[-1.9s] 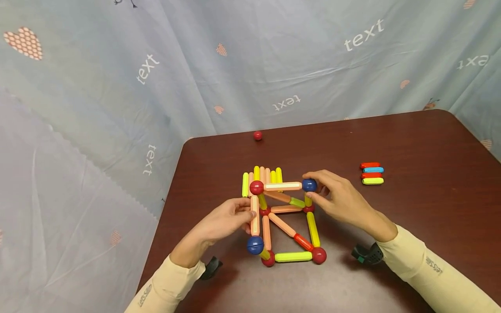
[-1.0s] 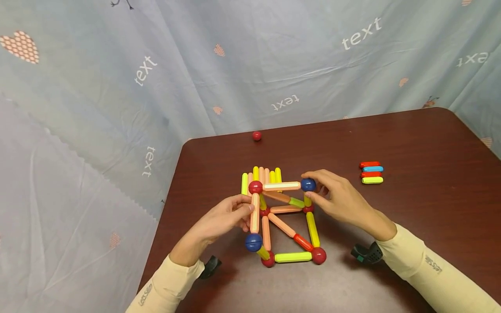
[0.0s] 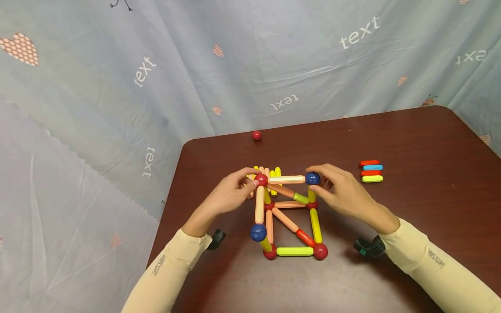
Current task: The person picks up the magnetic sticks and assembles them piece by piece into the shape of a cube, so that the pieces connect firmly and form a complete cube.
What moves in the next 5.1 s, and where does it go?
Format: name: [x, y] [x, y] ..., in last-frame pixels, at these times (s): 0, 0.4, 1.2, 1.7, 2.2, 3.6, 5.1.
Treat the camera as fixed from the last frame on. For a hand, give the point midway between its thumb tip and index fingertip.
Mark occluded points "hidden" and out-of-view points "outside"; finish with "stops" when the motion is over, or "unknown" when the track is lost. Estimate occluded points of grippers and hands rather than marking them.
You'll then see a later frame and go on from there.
partly built magnetic cube frame: [289, 216] [293, 209] stops
long lime-green magnetic stick: hidden hidden [245, 185] [240, 185] [253, 200] [273, 208] [274, 206]
left hand: [250, 179] [254, 174] [231, 182] [228, 184] [245, 199] [262, 208] [247, 167]
right hand: [297, 181] [300, 172] [301, 171] unknown

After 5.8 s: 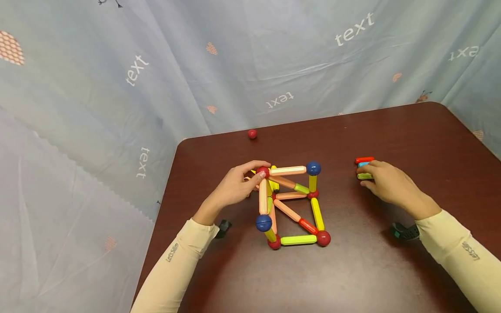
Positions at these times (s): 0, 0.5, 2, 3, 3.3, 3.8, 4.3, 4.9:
short lime-green magnetic stick: [366, 176] [369, 182] [276, 217] [271, 216] [270, 216] [266, 220] [264, 217] [262, 216]
left hand: [258, 171] [259, 171] [259, 172] [259, 172] [260, 171] [260, 171] [253, 175] [252, 211]
right hand: [346, 178] [357, 183] [263, 217] [256, 219] [256, 218] [254, 217] stops

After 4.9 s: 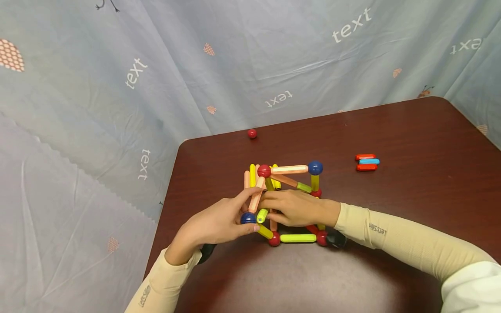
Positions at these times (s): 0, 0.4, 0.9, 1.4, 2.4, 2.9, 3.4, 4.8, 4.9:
long yellow magnetic stick: hidden [272, 179] [272, 179] [272, 179] hidden hidden hidden [262, 193] [260, 196]
left hand: [251, 211] [254, 227] [259, 220] [262, 218] [262, 183] [264, 181] [263, 183] [247, 195] [246, 199]
right hand: [251, 213] [253, 214] [261, 208] [297, 158] [297, 169] stops

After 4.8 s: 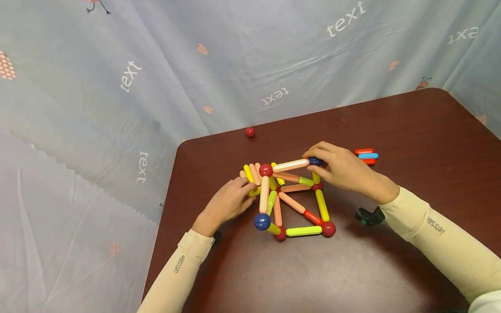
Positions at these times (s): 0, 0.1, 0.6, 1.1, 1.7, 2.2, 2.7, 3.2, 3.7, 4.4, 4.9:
partly built magnetic cube frame: [294, 199] [294, 199] [294, 199] [294, 200] [283, 204] [278, 208] stops
long yellow magnetic stick: [279, 175] [279, 175] [279, 175] [279, 175] [279, 175] [279, 175] [286, 171] [314, 169] [317, 206] [313, 228] [312, 230]
left hand: [246, 194] [245, 198] [244, 184] [262, 170] [251, 175] [246, 178] stops
right hand: [295, 165] [295, 165] [297, 163] [298, 165] [298, 169] [275, 177] [275, 176] [304, 172] [308, 205] [302, 228] [311, 207]

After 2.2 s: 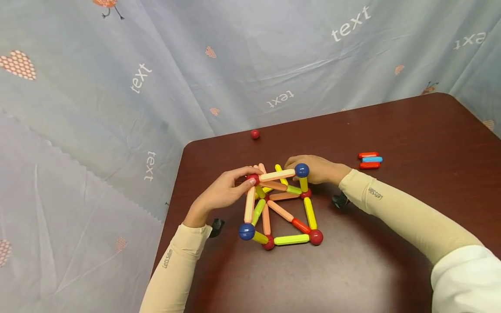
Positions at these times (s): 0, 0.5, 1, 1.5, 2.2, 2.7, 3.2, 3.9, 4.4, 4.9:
long yellow magnetic stick: [283, 177] [290, 172] [318, 171] [320, 207] [316, 229] stops
right hand: [279, 178] [279, 177] [307, 174] [311, 206] [305, 228] [314, 208] [281, 155] [252, 143] [243, 143] [246, 141]

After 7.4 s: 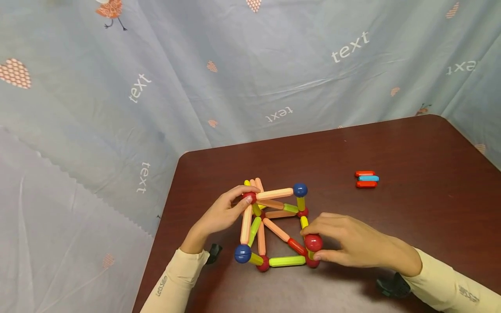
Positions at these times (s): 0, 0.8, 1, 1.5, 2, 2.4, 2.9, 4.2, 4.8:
long yellow magnetic stick: [261, 207] [261, 207] [261, 207] [261, 207] [261, 207] [261, 207] [281, 188] [315, 212] [312, 214]
right hand: [296, 247] [298, 241] [300, 218] [279, 182] [260, 200] [256, 203] [276, 185] [298, 198] [295, 199]

